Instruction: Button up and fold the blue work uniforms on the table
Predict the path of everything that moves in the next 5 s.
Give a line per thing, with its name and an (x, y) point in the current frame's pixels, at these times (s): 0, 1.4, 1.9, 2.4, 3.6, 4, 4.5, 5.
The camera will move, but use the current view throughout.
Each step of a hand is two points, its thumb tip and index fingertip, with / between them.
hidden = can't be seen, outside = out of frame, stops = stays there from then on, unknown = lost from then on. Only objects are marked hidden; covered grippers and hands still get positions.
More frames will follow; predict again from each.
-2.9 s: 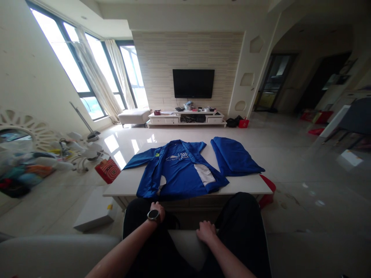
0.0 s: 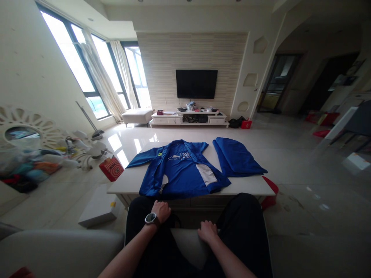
blue work jacket with reflective stripes: (181, 168) (181, 168) (181, 168) (181, 168) (179, 167) (180, 159) stops
left hand: (170, 206)/(166, 213) (171, 214)/(168, 218) unknown
right hand: (200, 230)/(201, 227) (201, 230)/(201, 227) (201, 230)/(201, 227) (201, 230)/(202, 228) (206, 188)/(206, 182) (203, 177)/(202, 173) unknown

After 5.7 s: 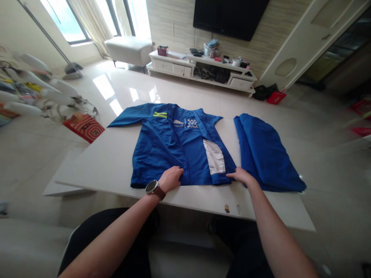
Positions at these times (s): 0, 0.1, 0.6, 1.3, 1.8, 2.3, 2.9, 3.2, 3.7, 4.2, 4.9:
left hand: (177, 180)/(182, 177) (178, 180)/(182, 177) (181, 178)/(184, 175) (191, 160)/(190, 162) (193, 170)/(190, 167) (184, 179)/(187, 172) (185, 179)/(186, 174) stops
right hand: (226, 175)/(232, 172) (225, 175)/(230, 174) (245, 153)/(245, 151) (198, 178)/(197, 166) (200, 174)/(191, 173) (198, 181)/(187, 180) (198, 183)/(186, 180) (198, 183)/(186, 181) (195, 184)/(185, 181) (194, 187)/(186, 182) (194, 188)/(186, 182)

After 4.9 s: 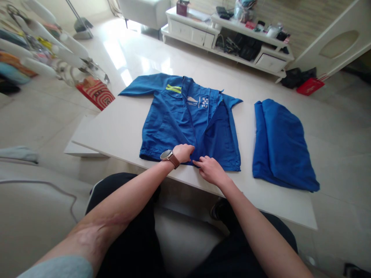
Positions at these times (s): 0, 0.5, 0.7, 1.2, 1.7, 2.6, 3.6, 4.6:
blue work jacket with reflective stripes: (192, 124) (192, 125) (193, 124) (192, 125) (192, 124) (192, 124) (193, 125) (193, 139)
left hand: (191, 160)/(192, 154) (194, 161)/(192, 154) (194, 162)/(192, 155) (193, 161)/(192, 154) (194, 162)/(194, 155) (194, 162)/(192, 155) (190, 159)/(191, 158) (189, 170)/(189, 148)
right hand: (201, 168)/(193, 162) (201, 169)/(194, 163) (200, 169)/(194, 164) (200, 169)/(194, 164) (199, 169)/(195, 166) (199, 170)/(194, 165) (205, 165)/(200, 165) (209, 169)/(205, 160)

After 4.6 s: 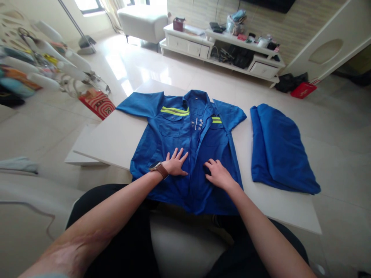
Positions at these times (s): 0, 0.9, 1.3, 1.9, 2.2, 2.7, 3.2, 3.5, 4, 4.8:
blue work jacket with reflective stripes: (191, 145) (198, 156) (197, 152) (197, 159) (196, 159) (195, 159) stops
left hand: (188, 176)/(189, 154) (190, 159)/(186, 153) (194, 155)/(199, 147) (196, 163)/(195, 163) (199, 162)/(196, 163) (196, 153)/(196, 148) (195, 149)/(198, 143) (191, 149)/(192, 143) (192, 154)/(193, 144) (193, 149)/(193, 142)
right hand: (208, 174)/(204, 166) (214, 177)/(212, 173) (204, 151)/(203, 147) (216, 147)/(217, 141) (213, 142)/(210, 138) (198, 156)/(196, 153) (202, 161)/(200, 161) (203, 162)/(201, 161) (201, 164)/(200, 164) (200, 167)/(199, 166)

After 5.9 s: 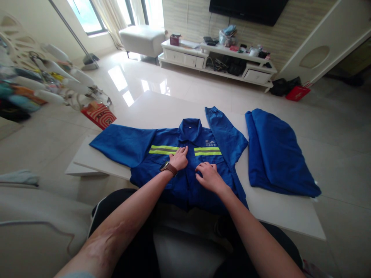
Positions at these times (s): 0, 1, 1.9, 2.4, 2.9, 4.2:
left hand: (185, 158)/(189, 146) (187, 157)/(190, 146) (188, 156)/(189, 145) (188, 158)/(189, 146) (188, 156)/(189, 146) (185, 175)/(182, 153)
right hand: (196, 174)/(195, 173) (197, 175)/(196, 175) (197, 176)/(196, 175) (197, 177)/(196, 176) (197, 177)/(196, 176) (190, 192)/(188, 171)

